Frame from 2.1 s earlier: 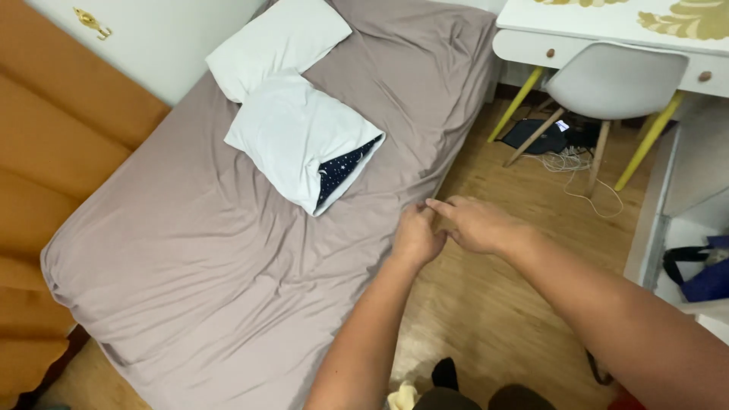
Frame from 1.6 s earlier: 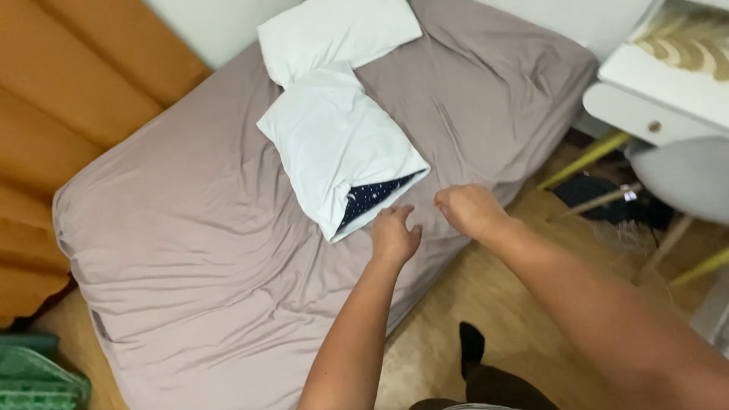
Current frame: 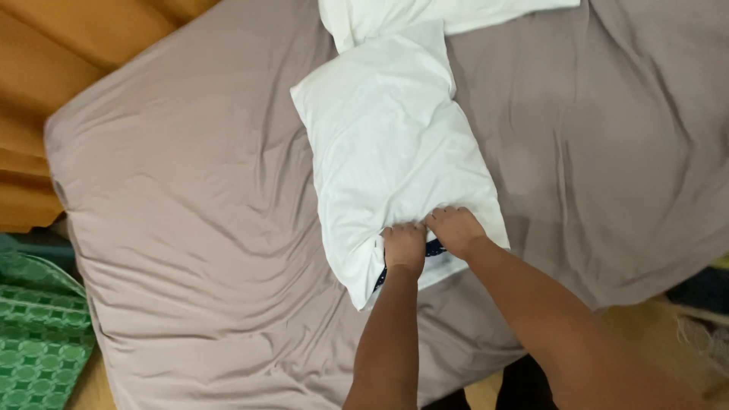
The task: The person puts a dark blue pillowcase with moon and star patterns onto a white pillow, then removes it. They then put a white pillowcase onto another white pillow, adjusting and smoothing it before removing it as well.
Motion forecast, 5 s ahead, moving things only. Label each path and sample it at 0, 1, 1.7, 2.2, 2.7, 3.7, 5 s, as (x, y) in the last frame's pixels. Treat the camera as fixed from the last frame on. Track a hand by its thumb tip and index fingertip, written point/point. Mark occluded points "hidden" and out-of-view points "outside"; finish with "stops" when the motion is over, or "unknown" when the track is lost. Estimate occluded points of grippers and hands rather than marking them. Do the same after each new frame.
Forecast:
navy moon-and-star pillow: (433, 247) (545, 140) (574, 94) (574, 145) (547, 155) (553, 76) (547, 63)
white pillowcase: (393, 159) (588, 217) (605, 184) (581, 240) (571, 237) (559, 186) (543, 170)
left hand: (419, 242)/(419, 237) (483, 54)/(482, 48) unknown
right hand: (445, 235)/(437, 227) (543, 61)/(517, 43) (565, 30)/(541, 8) (597, 26)/outside (559, 118)/(555, 77) unknown

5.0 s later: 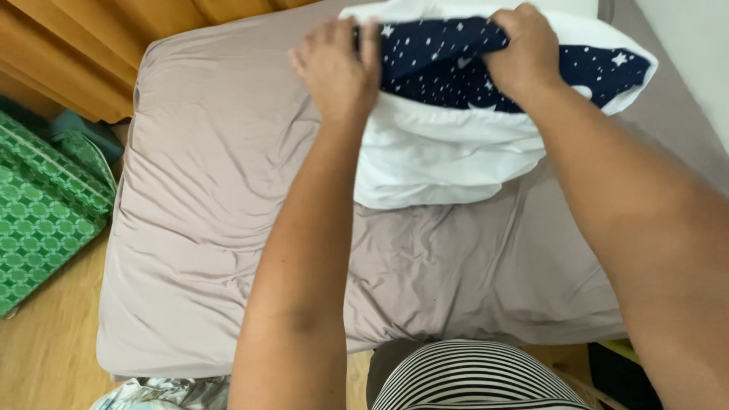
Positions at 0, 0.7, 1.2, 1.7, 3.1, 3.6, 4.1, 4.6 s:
navy moon-and-star pillow: (456, 71) (459, 71) (465, 84) (554, 77) (538, 72) (529, 124) (516, 95) (477, 35)
white pillowcase: (444, 154) (447, 157) (456, 174) (508, 185) (496, 167) (508, 198) (505, 185) (483, 135)
left hand: (384, 28)/(354, 24) (330, 69)/(302, 65) (378, 41)/(382, 61) (436, 47)/(426, 94) (405, 83)/(406, 87) (491, 97)/(467, 71) (442, 77)/(441, 76) (372, 47)/(390, 18)
right hand: (481, 52)/(481, 38) (493, 44)/(494, 23) (511, 29)/(498, 2) outside outside (498, 21)/(495, 33) (594, 82)/(603, 83) (580, 22)/(566, 9)

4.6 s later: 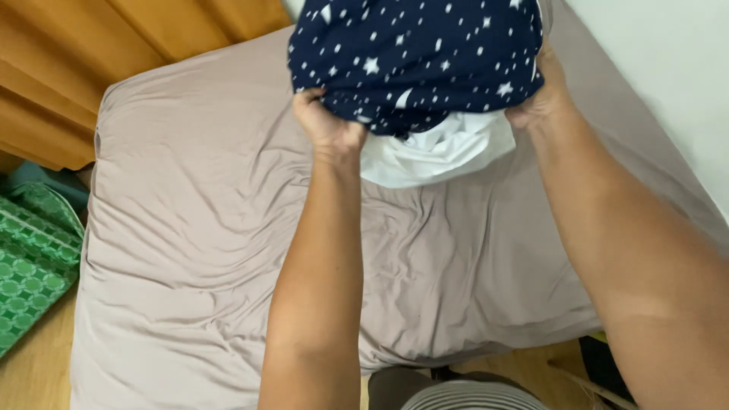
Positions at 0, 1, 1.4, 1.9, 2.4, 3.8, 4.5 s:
navy moon-and-star pillow: (419, 63) (426, 303) (425, 274) (424, 289) (419, 270) (425, 262) (430, 255)
white pillowcase: (439, 154) (379, 201) (380, 182) (384, 186) (378, 175) (377, 170) (380, 167)
left hand: (321, 83)/(334, 55) (370, 295)/(371, 279) (373, 249)/(378, 251) (370, 266)/(365, 257) (359, 236)/(372, 237) (396, 190)/(400, 196) (383, 201)/(384, 213)
right hand: (512, 42)/(498, 32) (438, 273)/(425, 256) (428, 215)/(440, 220) (402, 241)/(398, 241) (410, 215)/(414, 214) (448, 199)/(449, 196) (440, 191)/(441, 205)

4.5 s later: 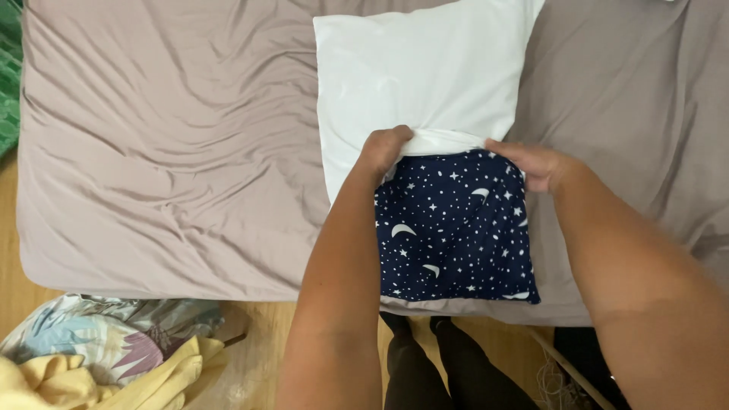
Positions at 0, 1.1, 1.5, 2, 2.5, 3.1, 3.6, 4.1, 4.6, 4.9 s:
navy moon-and-star pillow: (450, 211) (431, 210) (447, 213) (444, 177) (465, 220) (461, 218) (460, 206) (456, 205) (458, 203) (463, 207)
white pillowcase: (421, 77) (415, 79) (431, 67) (373, 25) (436, 61) (444, 78) (437, 66) (442, 61) (440, 60) (452, 55)
left hand: (413, 130)/(409, 143) (345, 164)/(365, 165) (382, 162)/(395, 143) (364, 111)/(367, 111) (474, 141)/(461, 133) (426, 163)/(425, 158) (423, 141)/(407, 131) (412, 130)/(408, 132) (385, 124)/(385, 128) (442, 120)/(449, 121)
right hand: (491, 134)/(484, 149) (444, 120)/(450, 111) (423, 123)/(415, 115) (522, 8)/(489, 8) (521, 128)/(520, 130) (466, 170)/(457, 155) (467, 110)/(474, 110) (475, 138)/(471, 124) (465, 140)/(479, 103) (465, 117)/(457, 90)

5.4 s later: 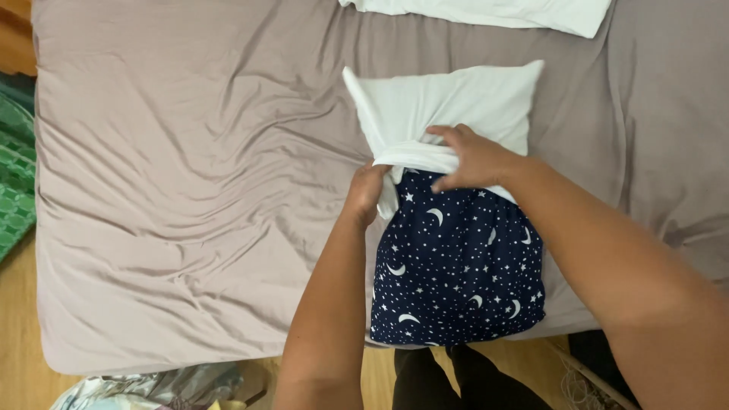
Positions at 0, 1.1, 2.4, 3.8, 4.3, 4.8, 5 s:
navy moon-and-star pillow: (456, 245) (455, 262) (416, 264) (455, 232) (451, 231) (448, 225) (441, 220)
white pillowcase: (444, 110) (407, 135) (424, 101) (427, 96) (419, 101) (426, 91) (426, 101)
left hand: (388, 162)/(396, 161) (424, 165)/(421, 164) (354, 169)/(360, 164) (452, 134)/(453, 117) (453, 134)/(441, 113) (434, 118)/(428, 115) (392, 140)/(385, 128)
right hand: (438, 193)/(430, 137) (476, 168)/(472, 155) (353, 167)/(369, 149) (487, 124)/(486, 113) (506, 106)/(489, 115) (454, 114)/(449, 110) (461, 102)/(452, 107)

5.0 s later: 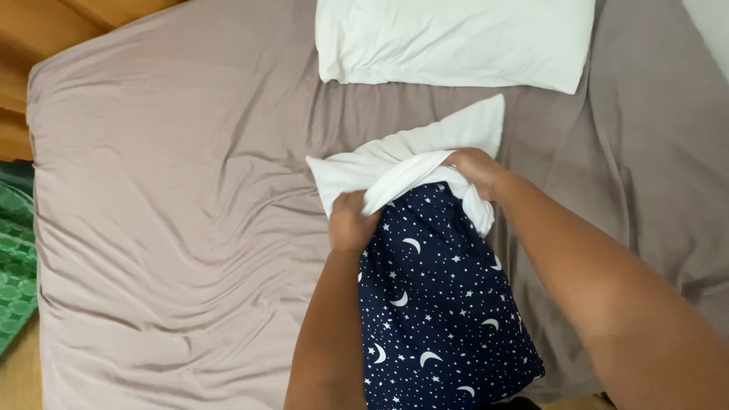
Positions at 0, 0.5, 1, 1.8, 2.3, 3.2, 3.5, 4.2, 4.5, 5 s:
navy moon-and-star pillow: (439, 285) (441, 286) (443, 281) (436, 277) (448, 293) (463, 238) (466, 300) (455, 312) (456, 293) (459, 288)
white pillowcase: (408, 162) (428, 149) (419, 141) (411, 153) (396, 171) (424, 73) (442, 119) (432, 178) (430, 166) (436, 165)
left hand: (378, 205)/(369, 193) (394, 184)/(395, 180) (369, 175)/(379, 170) (346, 177)/(354, 183) (440, 217)/(446, 181) (354, 127)/(367, 118) (348, 175)/(359, 168) (399, 241)/(389, 213) (387, 187)/(392, 190) (402, 185)/(401, 182)
right hand: (443, 161)/(435, 163) (399, 189)/(391, 173) (401, 174)/(396, 145) (436, 162)/(445, 139) (463, 222)/(464, 201) (467, 138)/(458, 138) (421, 190)/(422, 177) (417, 206)/(420, 208) (441, 211)/(436, 175) (472, 196)/(461, 172)

